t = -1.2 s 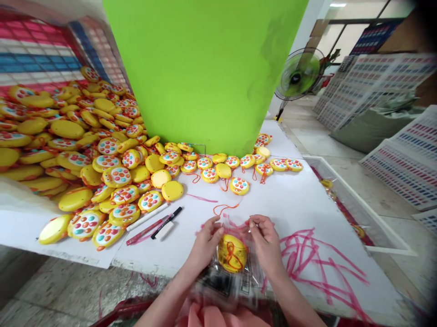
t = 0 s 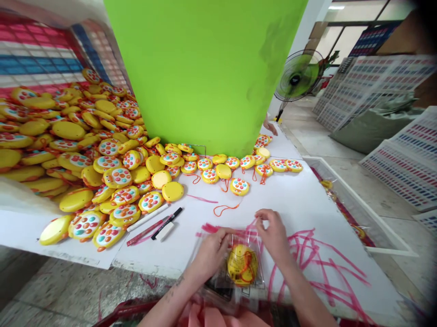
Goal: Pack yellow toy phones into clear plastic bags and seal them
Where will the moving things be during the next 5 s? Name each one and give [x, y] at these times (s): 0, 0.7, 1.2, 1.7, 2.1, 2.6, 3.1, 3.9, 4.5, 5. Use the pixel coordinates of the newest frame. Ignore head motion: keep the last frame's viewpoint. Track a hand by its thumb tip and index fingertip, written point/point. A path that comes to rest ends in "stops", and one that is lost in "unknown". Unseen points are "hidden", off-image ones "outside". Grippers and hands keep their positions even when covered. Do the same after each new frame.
yellow toy phone: [242, 264] [239, 260] [237, 258] [235, 258] [235, 250] [235, 249] [237, 249] [237, 250] [239, 251] [242, 248]
clear plastic bag: [242, 259] [239, 257] [238, 256] [235, 255] [236, 247] [235, 247] [237, 247] [237, 249] [239, 248] [241, 245]
left hand: [229, 236]/[237, 234] [222, 231]/[226, 232] [224, 230]/[225, 230] [224, 233]/[227, 232] [219, 230]/[223, 226] [220, 231]/[224, 226] [218, 233]/[223, 235] [217, 236]/[224, 239] [221, 234]/[226, 235] [219, 230]/[223, 227]
right hand: [262, 219]/[258, 214] [253, 230]/[251, 228] [274, 226]/[266, 214] [248, 233]/[243, 235] [268, 223]/[263, 221] [248, 226]/[244, 224] [253, 229]/[249, 228] [252, 228]/[248, 228] [249, 225]/[246, 221] [254, 221]/[250, 216]

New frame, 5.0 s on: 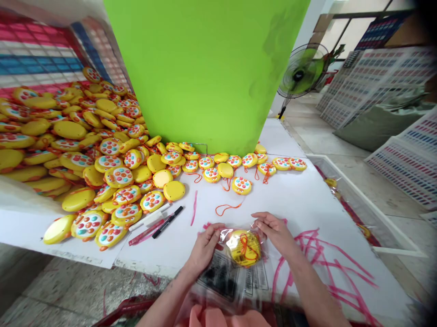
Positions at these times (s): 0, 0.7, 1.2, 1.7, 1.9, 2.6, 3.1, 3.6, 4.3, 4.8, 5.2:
yellow toy phone: [242, 185] [242, 185] [244, 206] [256, 204] [258, 208] [238, 227] [229, 245] [230, 246] [230, 248] [227, 276] [229, 268]
left hand: [221, 230]/[225, 227] [224, 239]/[229, 239] [224, 240]/[229, 240] [226, 240]/[225, 237] [226, 240]/[225, 239] [233, 247]/[228, 247] [229, 242]/[228, 241] [230, 243]/[228, 242] [228, 241]/[228, 244] [231, 239]/[229, 243] [219, 232]/[216, 217]
right hand: [257, 221]/[253, 216] [259, 186]/[252, 178] [243, 214]/[244, 202] [259, 210]/[261, 201] [262, 212]/[261, 205] [243, 223]/[238, 215] [239, 223]/[236, 229] [242, 232]/[236, 228] [239, 232]/[230, 229] [238, 229]/[229, 224] [241, 226]/[232, 222]

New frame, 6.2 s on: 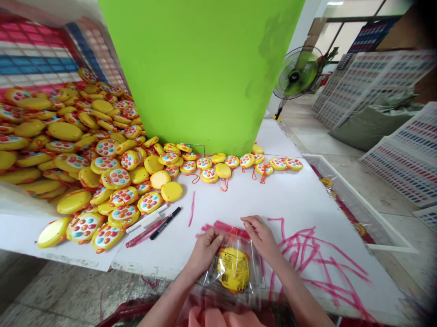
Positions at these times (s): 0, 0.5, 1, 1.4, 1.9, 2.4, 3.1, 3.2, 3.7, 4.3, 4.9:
yellow toy phone: [234, 269] [233, 270] [233, 270] [234, 271] [230, 266] [231, 263] [235, 262] [233, 261] [235, 261] [241, 259] [239, 256]
clear plastic bag: [234, 265] [233, 268] [233, 269] [234, 268] [230, 262] [231, 260] [235, 260] [233, 259] [234, 258] [239, 261] [237, 256]
pink adhesive backing strip: hidden hidden hidden hidden [229, 231] [228, 230] [270, 221] hidden hidden hidden hidden
left hand: [224, 236]/[224, 241] [223, 237]/[228, 238] [223, 238]/[227, 240] [223, 239]/[227, 241] [218, 234]/[221, 236] [218, 233]/[221, 235] [220, 235]/[224, 234] [220, 234]/[224, 233] [222, 235]/[224, 231] [217, 238]/[222, 240] [218, 233]/[218, 231]
right hand: [247, 224]/[241, 221] [231, 229]/[225, 227] [233, 228]/[226, 226] [233, 227]/[227, 226] [238, 223]/[234, 214] [234, 224]/[229, 212] [280, 213]/[274, 210] [301, 217]/[295, 212] [243, 234]/[239, 233] [260, 235]/[256, 238] [274, 223]/[269, 215]

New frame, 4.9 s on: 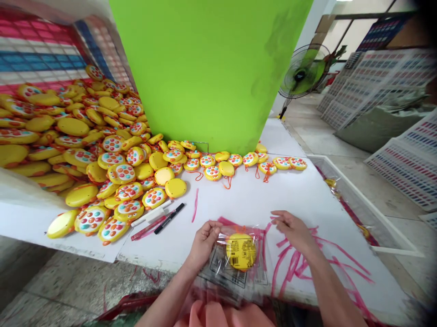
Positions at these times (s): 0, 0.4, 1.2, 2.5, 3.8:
yellow toy phone: [208, 161] [208, 161] [208, 161] [208, 161] [233, 163]
left hand: [221, 229]/[221, 227] [219, 229]/[220, 227] [217, 227]/[218, 225] [223, 231]/[226, 231] [221, 231]/[226, 236]
right hand: [276, 221]/[271, 213] [254, 232]/[248, 223] [251, 226]/[255, 235] [254, 187]/[252, 179] [230, 168]/[234, 159]

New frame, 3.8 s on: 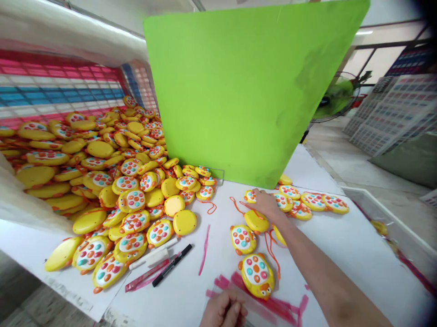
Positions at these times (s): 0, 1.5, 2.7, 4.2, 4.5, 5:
yellow toy phone: [257, 274] [293, 322] outside outside outside outside
yellow toy phone: [253, 197] [246, 252] stops
left hand: [238, 301]/[243, 306] outside outside outside/[249, 306] outside outside
right hand: [249, 202]/[253, 191] outside/[298, 305] outside/[245, 310] outside outside outside

